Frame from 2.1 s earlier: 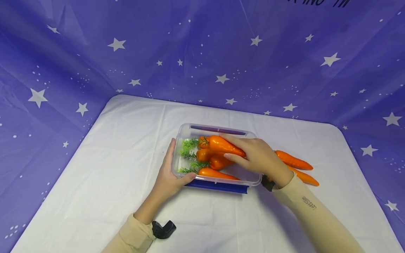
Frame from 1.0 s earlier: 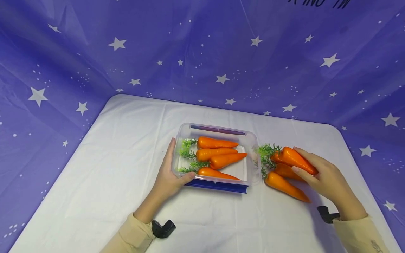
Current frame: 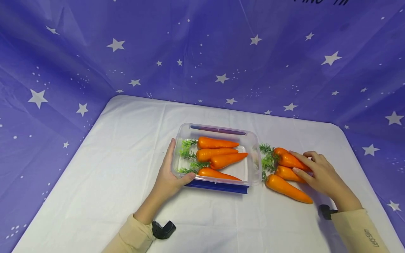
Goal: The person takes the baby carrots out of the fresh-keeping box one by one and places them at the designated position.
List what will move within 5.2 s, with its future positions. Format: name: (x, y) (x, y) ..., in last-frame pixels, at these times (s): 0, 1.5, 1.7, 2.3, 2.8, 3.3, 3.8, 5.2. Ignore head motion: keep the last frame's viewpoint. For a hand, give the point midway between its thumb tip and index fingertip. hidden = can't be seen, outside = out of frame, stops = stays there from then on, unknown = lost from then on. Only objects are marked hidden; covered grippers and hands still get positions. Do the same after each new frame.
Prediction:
orange toy carrot with green top: (226, 160) (226, 160) (226, 160) (222, 162) (222, 162) (219, 157) (218, 152) (283, 155)
right hand: (292, 162) (243, 149) (230, 151) (222, 159) (222, 160) (218, 158) (217, 151) (281, 155)

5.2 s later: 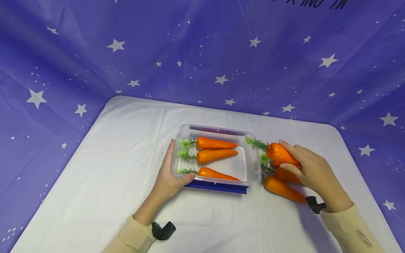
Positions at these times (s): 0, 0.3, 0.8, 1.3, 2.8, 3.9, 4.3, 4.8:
orange toy carrot with green top: (282, 155) (298, 162) (294, 169) (291, 169) hidden (305, 170) stops
right hand: (280, 156) (295, 161) (293, 170) (289, 171) (274, 148) (214, 153) (213, 156) (212, 160)

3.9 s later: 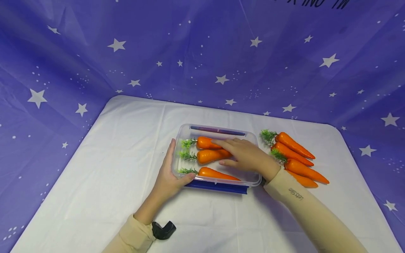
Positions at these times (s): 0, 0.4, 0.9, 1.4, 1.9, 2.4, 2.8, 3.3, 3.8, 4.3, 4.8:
light orange toy carrot with green top: (214, 155) (214, 155) (213, 157) (211, 161) (213, 160) (219, 158) (241, 153) (283, 152) (291, 161) (288, 164) (285, 163)
right hand: (214, 153) (213, 156) (212, 159) (208, 162) (209, 161) (213, 161) (237, 154) (281, 154) (290, 161) stops

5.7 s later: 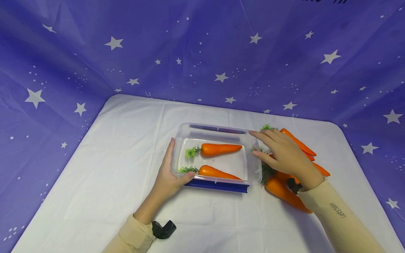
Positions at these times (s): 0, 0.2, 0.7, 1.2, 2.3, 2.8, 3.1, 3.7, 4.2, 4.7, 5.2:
orange toy carrot with green top: (219, 150) (219, 150) (219, 150) (216, 151) (213, 153) (216, 152) (215, 152) (224, 158) (253, 152) (281, 152) (287, 157)
right hand: (251, 144) (237, 144) (221, 150) (217, 150) (211, 155) (215, 153) (212, 153) (218, 160) (248, 153) (277, 151) (285, 156)

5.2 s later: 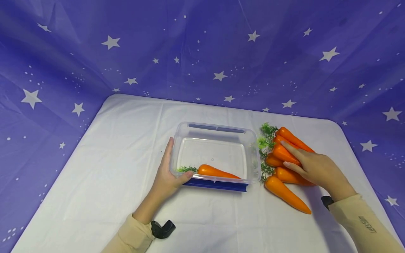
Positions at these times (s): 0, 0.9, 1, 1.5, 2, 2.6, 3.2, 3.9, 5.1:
orange toy carrot with green top: (216, 172) (216, 172) (216, 172) (216, 172) (216, 172) (216, 172) (216, 172) (216, 172) (209, 166)
right hand: (284, 155) (284, 157) (284, 157) (283, 155) (281, 148) (235, 156) (218, 169) (213, 170) (206, 167)

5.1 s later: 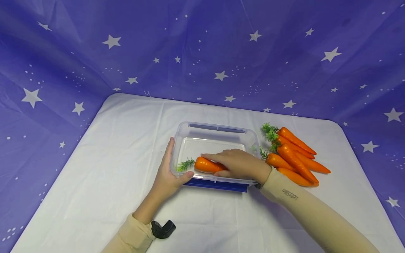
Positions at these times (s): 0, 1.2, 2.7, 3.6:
orange toy carrot with green top: (210, 166) (211, 159) (274, 157) (280, 163)
right hand: (207, 168) (208, 160) (268, 155) (275, 163)

